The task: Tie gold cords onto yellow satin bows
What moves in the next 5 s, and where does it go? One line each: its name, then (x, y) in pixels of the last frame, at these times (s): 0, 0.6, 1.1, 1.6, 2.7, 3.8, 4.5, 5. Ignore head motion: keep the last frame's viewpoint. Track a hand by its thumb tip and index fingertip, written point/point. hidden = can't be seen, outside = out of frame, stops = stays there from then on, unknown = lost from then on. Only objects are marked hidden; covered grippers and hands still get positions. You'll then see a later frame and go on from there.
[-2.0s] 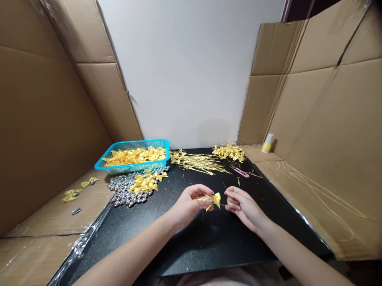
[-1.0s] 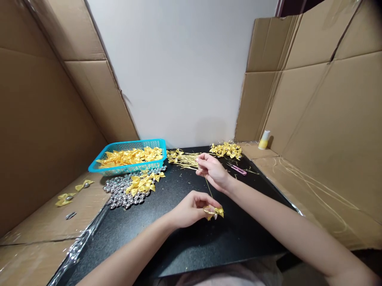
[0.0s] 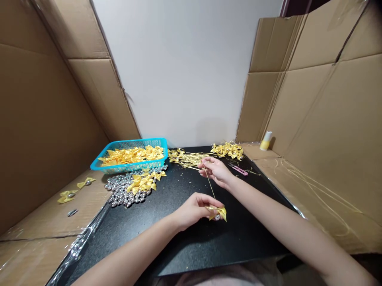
yellow satin bow with silver bell: (217, 213) (212, 197) (211, 198) (209, 194) (213, 197) stops
gold cord: (210, 184) (229, 191) (205, 195) (225, 200) (207, 201) stops
left hand: (222, 215)/(224, 209) (215, 196)/(214, 190) (215, 197)/(212, 194) (212, 193)/(207, 191) (217, 197)/(214, 200) (217, 199)/(214, 200) (217, 198)/(215, 199) (216, 199)/(218, 198)
right hand: (199, 159)/(204, 161) (246, 173)/(246, 175) (215, 207)/(210, 208) (237, 192)/(235, 193) (222, 204)/(219, 210) (222, 206)/(217, 209) (222, 205)/(219, 211) (222, 205)/(219, 211)

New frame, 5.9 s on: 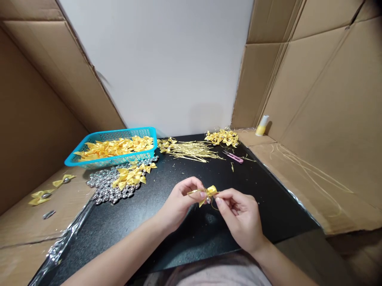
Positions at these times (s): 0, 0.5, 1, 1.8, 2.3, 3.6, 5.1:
left hand: (209, 195)/(202, 194) (210, 194)/(207, 193) (209, 196)/(201, 193) (209, 198)/(210, 193) (210, 198)/(211, 194) (209, 196)/(204, 198) (210, 195)/(209, 196)

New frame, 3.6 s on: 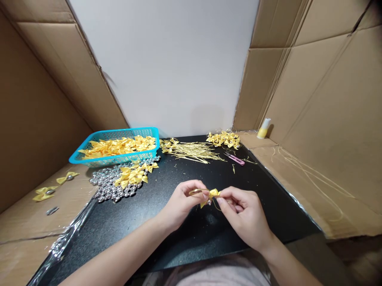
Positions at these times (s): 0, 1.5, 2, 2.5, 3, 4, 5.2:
left hand: (211, 196)/(206, 198) (212, 196)/(211, 196) (212, 198)/(212, 197) (213, 199)/(214, 198) (212, 196)/(212, 193) (212, 195)/(211, 190) (212, 196)/(205, 195)

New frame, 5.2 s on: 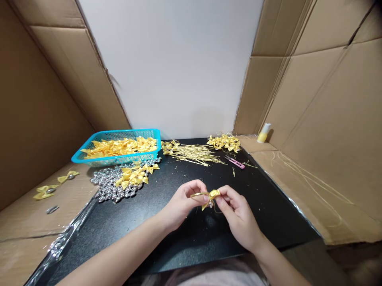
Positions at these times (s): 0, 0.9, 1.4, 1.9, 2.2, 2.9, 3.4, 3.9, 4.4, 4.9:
left hand: (212, 199)/(206, 197) (212, 201)/(213, 200) (213, 199)/(212, 200) (214, 198)/(210, 201) (213, 200)/(213, 202) (213, 197)/(212, 202) (213, 199)/(208, 199) (213, 198)/(214, 200) (213, 197)/(208, 196) (214, 197)/(213, 199)

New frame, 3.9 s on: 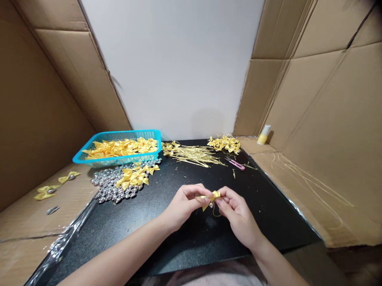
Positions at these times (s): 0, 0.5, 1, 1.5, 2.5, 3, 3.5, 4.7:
gold cord: (214, 212) (213, 213) (213, 213) (213, 212) (213, 213) (214, 211) (213, 210) (211, 199)
left hand: (213, 199)/(214, 202) (213, 198)/(208, 197) (215, 198)/(213, 200) (214, 198)/(208, 200) (214, 199)/(212, 200) (214, 199)/(211, 199) (209, 193)/(206, 192) (212, 193)/(204, 191)
right hand: (215, 196)/(215, 204) (215, 196)/(215, 203) (215, 195)/(214, 203) (214, 196)/(215, 203) (214, 196)/(215, 204) (213, 196)/(213, 204) (216, 198)/(216, 202) (218, 199)/(212, 195)

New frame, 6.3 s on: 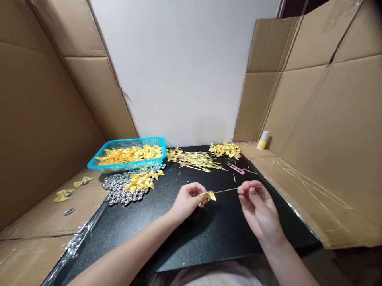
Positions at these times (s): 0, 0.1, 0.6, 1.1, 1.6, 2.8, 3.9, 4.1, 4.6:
yellow satin bow with silver bell: (209, 197) (210, 198) (210, 196) (214, 206) (215, 212) (210, 195) (216, 193) stops
gold cord: (226, 191) (228, 189) (225, 205) (227, 199) (224, 195) (210, 180) (208, 184) stops
left hand: (213, 195)/(207, 197) (213, 195)/(207, 197) (213, 194)/(209, 196) (215, 210)/(215, 209) (213, 216)/(218, 214) (210, 191)/(207, 191) (210, 196)/(209, 198) (207, 198)/(209, 200) (210, 197)/(209, 197)
right hand: (249, 188)/(247, 187) (254, 185)/(254, 185) (239, 185)/(237, 182) (239, 178)/(236, 176) (234, 172)/(231, 172) (214, 198)/(210, 196) (215, 197)/(212, 196) stops

